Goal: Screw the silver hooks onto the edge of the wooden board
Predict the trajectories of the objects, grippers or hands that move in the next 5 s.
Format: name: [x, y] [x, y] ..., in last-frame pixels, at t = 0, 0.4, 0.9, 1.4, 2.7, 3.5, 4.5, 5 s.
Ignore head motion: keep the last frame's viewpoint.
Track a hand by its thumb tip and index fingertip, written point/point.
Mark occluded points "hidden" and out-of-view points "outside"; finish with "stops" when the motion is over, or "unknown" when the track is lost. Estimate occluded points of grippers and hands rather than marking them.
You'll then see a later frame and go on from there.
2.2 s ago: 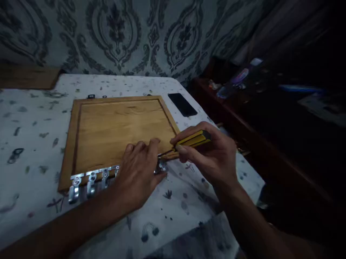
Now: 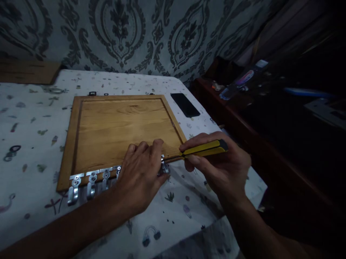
yellow and black screwdriver: [199, 150] [196, 146] [195, 146] [196, 148] [192, 143] [198, 142] [192, 143] [190, 140]
right hand: [185, 154]/[192, 146] [191, 151]/[188, 136] [192, 150]/[186, 135] [185, 153]/[185, 146] [181, 151]/[178, 143] [189, 144]/[187, 140] [174, 149]/[182, 143] [169, 149]/[175, 144]

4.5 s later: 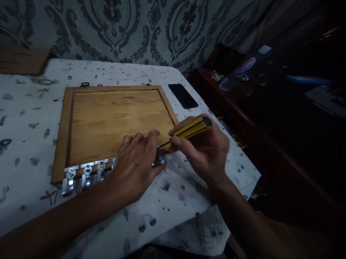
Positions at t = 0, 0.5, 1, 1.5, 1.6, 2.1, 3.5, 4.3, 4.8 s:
yellow and black screwdriver: [187, 131] [186, 129] [191, 139] [173, 147] [183, 143] [210, 130] [185, 129] [187, 134] [192, 129]
right hand: [169, 138]/[177, 132] [164, 139]/[171, 134] [181, 139]/[179, 151] [167, 150]/[168, 158] [175, 145]/[173, 155] [200, 130]/[191, 130] [172, 138]/[170, 127] [170, 140]/[174, 138] [180, 131]/[179, 130]

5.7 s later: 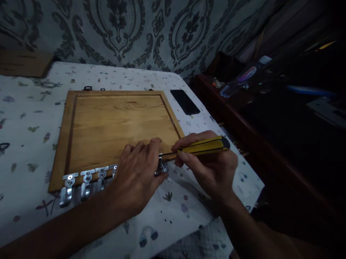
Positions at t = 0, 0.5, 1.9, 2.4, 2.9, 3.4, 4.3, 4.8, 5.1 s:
yellow and black screwdriver: [198, 148] [224, 141] [187, 162] [171, 115] [129, 156] [124, 155] [124, 156] [158, 120] [180, 125]
left hand: [161, 171]/[161, 146] [162, 171]/[162, 146] [198, 154]/[188, 149] [189, 99]/[175, 104] [135, 159]/[153, 162] [131, 157]/[154, 162] [132, 159]/[152, 163] [179, 131]/[181, 123] [229, 63]/[176, 125]
right hand: [176, 150]/[180, 146] [215, 135]/[203, 141] [178, 160]/[173, 170] [176, 168]/[180, 175] [168, 172]/[178, 174] [166, 173]/[175, 175] [165, 169]/[164, 178] [160, 167]/[164, 178] [160, 167]/[164, 178]

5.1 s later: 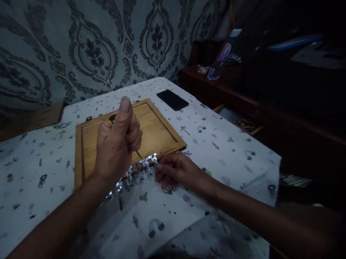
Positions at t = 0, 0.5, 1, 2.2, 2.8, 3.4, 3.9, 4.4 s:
yellow and black screwdriver: [122, 133] [140, 133] [143, 135] [149, 134] [149, 129] [153, 127] stops
left hand: [132, 92]/[125, 133] [143, 90]/[141, 132] [153, 97]/[146, 133] [170, 104]/[157, 125] [170, 103]/[159, 123] [175, 102]/[163, 126] [177, 109]/[165, 126] [177, 107]/[165, 125]
right hand: [151, 166]/[158, 174] [151, 166]/[159, 173] [152, 166]/[160, 173] [152, 167]/[161, 173] [151, 167]/[160, 173] [153, 166]/[160, 174] [150, 167]/[161, 174] [165, 173]/[167, 172]

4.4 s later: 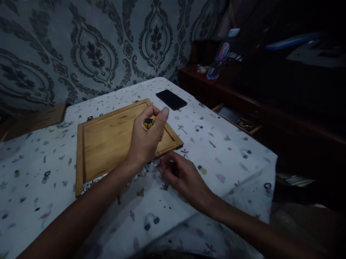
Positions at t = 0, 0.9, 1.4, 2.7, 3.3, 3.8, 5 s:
yellow and black screwdriver: [149, 126] [134, 128] [134, 127] [153, 134] [153, 135] [144, 136] [148, 137]
left hand: [169, 107]/[159, 124] [152, 105]/[144, 123] [155, 106]/[146, 123] [177, 119]/[162, 126] [164, 107]/[163, 130] [152, 108]/[150, 134] [158, 115]/[153, 135]
right hand: [161, 169]/[163, 169] [151, 163]/[156, 165] stops

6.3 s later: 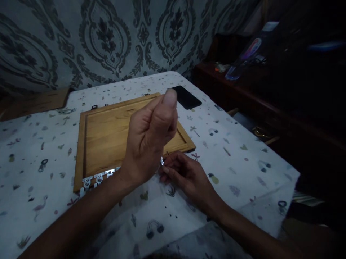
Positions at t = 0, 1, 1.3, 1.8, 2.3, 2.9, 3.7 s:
yellow and black screwdriver: [159, 131] [165, 135] [165, 136] [161, 132] [167, 133] [151, 136] [153, 137]
left hand: [183, 81]/[168, 131] [185, 104]/[176, 135] [180, 106]/[171, 133] [170, 91]/[170, 124] [187, 94]/[178, 131] [161, 98]/[163, 126] [162, 101]/[167, 130]

